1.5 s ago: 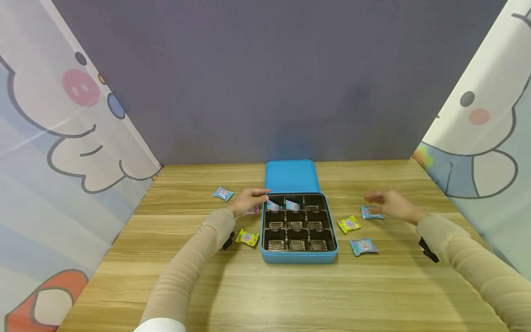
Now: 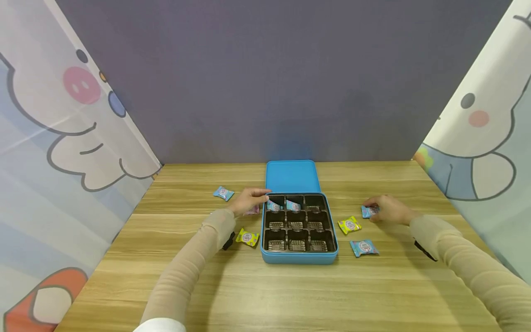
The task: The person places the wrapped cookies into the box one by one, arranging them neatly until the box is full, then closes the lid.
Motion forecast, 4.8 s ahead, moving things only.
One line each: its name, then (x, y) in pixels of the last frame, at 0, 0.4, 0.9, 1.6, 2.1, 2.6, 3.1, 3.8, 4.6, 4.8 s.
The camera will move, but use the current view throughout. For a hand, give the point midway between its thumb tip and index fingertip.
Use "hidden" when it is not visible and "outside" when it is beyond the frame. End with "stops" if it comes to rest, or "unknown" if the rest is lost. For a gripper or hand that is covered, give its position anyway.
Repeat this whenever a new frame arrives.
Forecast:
light blue wrapped cookie: (369, 212) (369, 211) (368, 211) (365, 204) (353, 199) (345, 187) (332, 183) (319, 178) (317, 188) (317, 191)
right hand: (371, 215) (370, 214) (370, 214) (366, 207) (354, 201) (344, 188) (332, 184) (319, 180) (315, 191) (315, 194)

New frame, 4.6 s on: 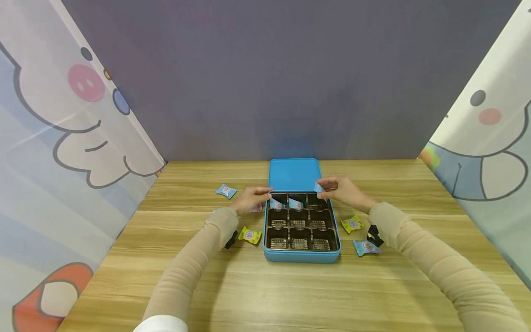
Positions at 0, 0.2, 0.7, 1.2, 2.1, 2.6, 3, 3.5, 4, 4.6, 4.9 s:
light blue wrapped cookie: (319, 187) (319, 190) (319, 194) (318, 197) (317, 202) stops
right hand: (318, 190) (318, 193) (318, 196) (317, 199) (317, 199) (322, 195) (323, 194) (331, 194) (341, 205) (347, 212) (347, 219)

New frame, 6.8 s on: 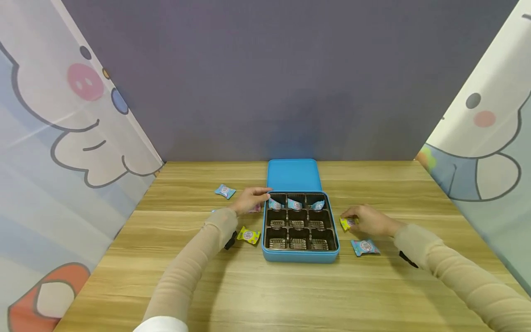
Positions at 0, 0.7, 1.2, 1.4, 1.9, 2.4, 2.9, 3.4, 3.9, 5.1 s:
yellow wrapped cookie: (348, 223) (347, 210) (344, 199) (339, 196) (331, 188) (316, 190) (297, 196) (286, 198) (275, 207) (272, 216)
right hand: (349, 227) (349, 211) (344, 201) (340, 198) (330, 190) (314, 192) (296, 199) (283, 201) (271, 210) (269, 221)

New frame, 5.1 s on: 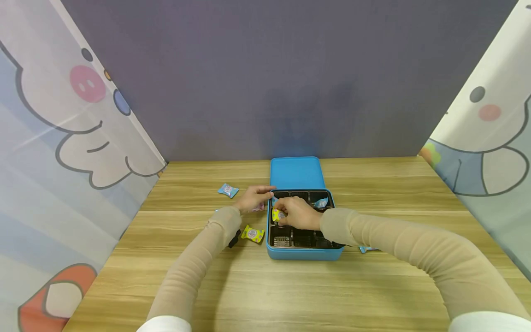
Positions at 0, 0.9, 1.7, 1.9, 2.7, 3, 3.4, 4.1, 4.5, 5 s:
right hand: (275, 220) (281, 219) (289, 214) (298, 212) (334, 212) (345, 217) (353, 230) (358, 238) (360, 244) (363, 247)

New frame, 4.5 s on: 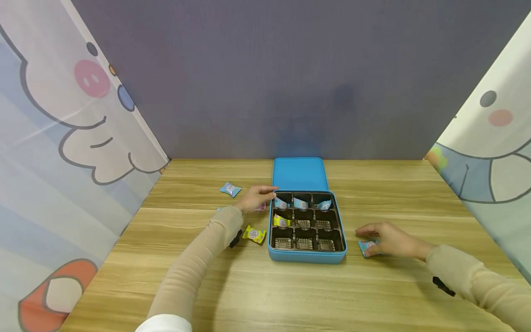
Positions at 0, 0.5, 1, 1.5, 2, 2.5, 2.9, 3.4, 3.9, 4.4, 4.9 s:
light blue wrapped cookie: (370, 248) (370, 246) (370, 244) (370, 243) (370, 240) (370, 240) (366, 232) (361, 223) (355, 212) (350, 208) (340, 207)
right hand: (363, 247) (366, 250) (367, 248) (368, 247) (370, 246) (369, 246) (366, 238) (361, 227) (354, 216) (349, 211) (339, 210)

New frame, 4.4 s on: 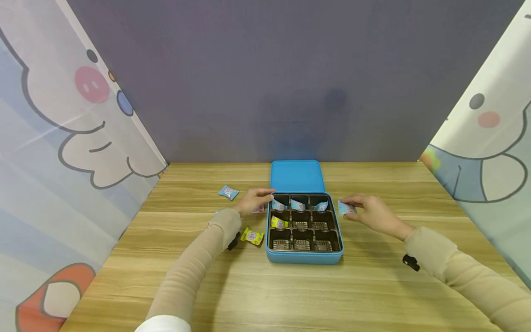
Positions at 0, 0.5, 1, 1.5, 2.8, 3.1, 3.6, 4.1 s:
light blue wrapped cookie: (346, 208) (336, 208) (325, 207) (313, 207) (300, 213) (300, 216) (303, 220) (302, 220)
right hand: (345, 211) (335, 210) (324, 212) (310, 212) (296, 218) (297, 220) stops

